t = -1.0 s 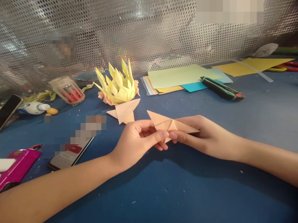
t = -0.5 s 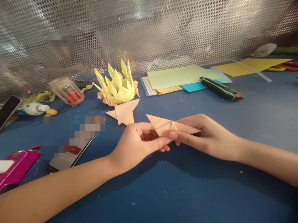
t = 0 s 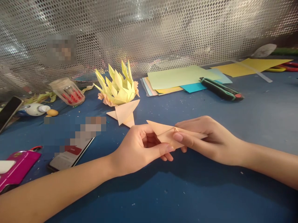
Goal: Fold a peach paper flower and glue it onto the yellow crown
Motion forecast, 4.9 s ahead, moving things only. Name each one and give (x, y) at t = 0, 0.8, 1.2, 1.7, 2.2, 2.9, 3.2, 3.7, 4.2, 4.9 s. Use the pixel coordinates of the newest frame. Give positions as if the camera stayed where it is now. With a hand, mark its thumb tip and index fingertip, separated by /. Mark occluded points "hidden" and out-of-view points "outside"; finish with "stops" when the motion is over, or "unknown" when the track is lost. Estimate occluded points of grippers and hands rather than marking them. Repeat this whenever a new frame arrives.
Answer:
folded peach origami paper: (172, 134) (173, 138) (173, 144) (171, 140) (168, 137) (171, 140) (171, 141) (170, 139) (161, 128) (164, 131)
left hand: (178, 147)/(182, 143) (177, 138)/(183, 151) (179, 144)/(186, 157) (169, 144)/(155, 153) (169, 144)/(153, 144) (174, 146)/(158, 151) (175, 146)/(162, 151) (173, 139)/(162, 145) (162, 126)/(159, 130) (170, 131)/(163, 135)
right hand: (171, 136)/(189, 153) (171, 140)/(183, 159) (174, 146)/(174, 166) (169, 168)/(177, 155) (166, 143)/(174, 147) (167, 138)/(180, 149) (167, 139)/(180, 151) (167, 135)/(177, 150) (164, 132)/(178, 139) (165, 131)/(177, 140)

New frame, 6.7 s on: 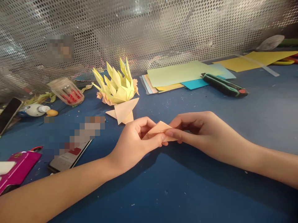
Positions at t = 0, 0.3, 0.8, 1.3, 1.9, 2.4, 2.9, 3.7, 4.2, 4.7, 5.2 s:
folded peach origami paper: (161, 129) (160, 129) (163, 127) (173, 135) (169, 131) (163, 126) (160, 130) (162, 136) (164, 138) (162, 128) (168, 140)
left hand: (170, 134)/(161, 136) (172, 132)/(163, 134) (170, 125)/(162, 133) (171, 132)/(166, 123) (167, 124)/(167, 129) (160, 117)/(162, 130) (167, 125)/(165, 127) (168, 128)/(171, 138) (166, 128)/(169, 141) (163, 124)/(161, 127) (171, 136)/(166, 141)
right hand: (161, 136)/(166, 140) (162, 134)/(168, 139) (163, 134)/(167, 137) (181, 119)/(169, 125) (177, 124)/(163, 127) (171, 134)/(162, 140) (168, 139)/(170, 143) (162, 142)/(171, 148) (160, 144)/(175, 150) (168, 129)/(171, 132) (169, 127)/(170, 132)

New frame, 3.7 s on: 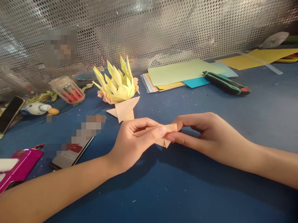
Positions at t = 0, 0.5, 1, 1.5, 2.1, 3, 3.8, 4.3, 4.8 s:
folded peach origami paper: (163, 134) (165, 136) (163, 126) (169, 138) (165, 131) (165, 133) (168, 140) (163, 134) (162, 130)
left hand: (169, 126)/(172, 136) (167, 126)/(170, 138) (164, 122)/(162, 125) (172, 134)/(167, 139) (164, 123)/(160, 133) (166, 124)/(157, 127) (167, 125)/(162, 129) (163, 121)/(155, 128) (158, 116)/(152, 124)
right hand: (162, 140)/(172, 146) (161, 141)/(176, 148) (169, 127)/(171, 130) (170, 125)/(170, 130) (175, 130)/(171, 132) (166, 136)/(170, 132) (167, 133)/(165, 121) (161, 140)/(184, 145) (162, 140)/(171, 149)

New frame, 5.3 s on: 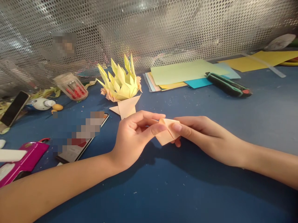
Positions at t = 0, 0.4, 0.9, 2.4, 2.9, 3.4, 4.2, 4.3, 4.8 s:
folded peach origami paper: (166, 131) (168, 134) (169, 134) (167, 131) (167, 122) (167, 115) (164, 115) (163, 114) (163, 117)
left hand: (169, 123)/(165, 119) (170, 125)/(166, 121) (168, 124)/(167, 120) (177, 139)/(170, 128) (172, 128)/(168, 126) (174, 130)/(166, 124) (170, 123)/(162, 126) (171, 122)/(163, 123) (169, 121)/(165, 124)
right hand: (168, 128)/(176, 144) (172, 130)/(176, 150) (172, 132)/(173, 150) (166, 140)/(167, 148) (165, 135)/(173, 146) (169, 121)/(169, 134) (167, 130)/(162, 131) (166, 131)/(163, 128) (168, 131)/(161, 127)

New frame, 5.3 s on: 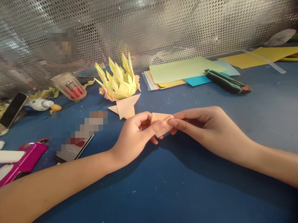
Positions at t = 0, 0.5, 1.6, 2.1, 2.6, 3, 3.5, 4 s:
left hand: (170, 120)/(164, 128) (172, 125)/(162, 136) (165, 120)/(161, 124) (168, 124)/(158, 130) (164, 121)/(157, 124) (162, 121)/(156, 127) (165, 129)/(157, 130) (170, 124)/(155, 131)
right hand: (164, 126)/(162, 128) (166, 125)/(161, 125) (168, 124)/(167, 120) (168, 126)/(168, 118) (165, 130)/(160, 118) (165, 134)/(160, 120) (167, 132)/(158, 115) (169, 132)/(155, 117)

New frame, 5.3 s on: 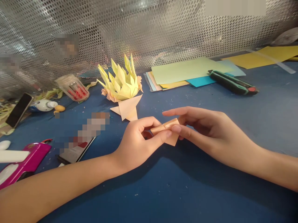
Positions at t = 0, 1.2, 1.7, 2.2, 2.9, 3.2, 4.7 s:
folded peach origami paper: (168, 131) (168, 123) (166, 122) (164, 124) (163, 120) (164, 120) (166, 123)
left hand: (174, 131)/(159, 142) (178, 129)/(171, 130) (174, 122)/(175, 126) (174, 127)/(173, 131) (170, 127)/(169, 131) (174, 126)/(172, 130) (174, 128)/(172, 134)
right hand: (170, 127)/(162, 119) (174, 120)/(176, 119) (175, 125)/(179, 120) (170, 133)/(175, 129) (173, 128)/(173, 140) (175, 128)/(177, 143) unknown

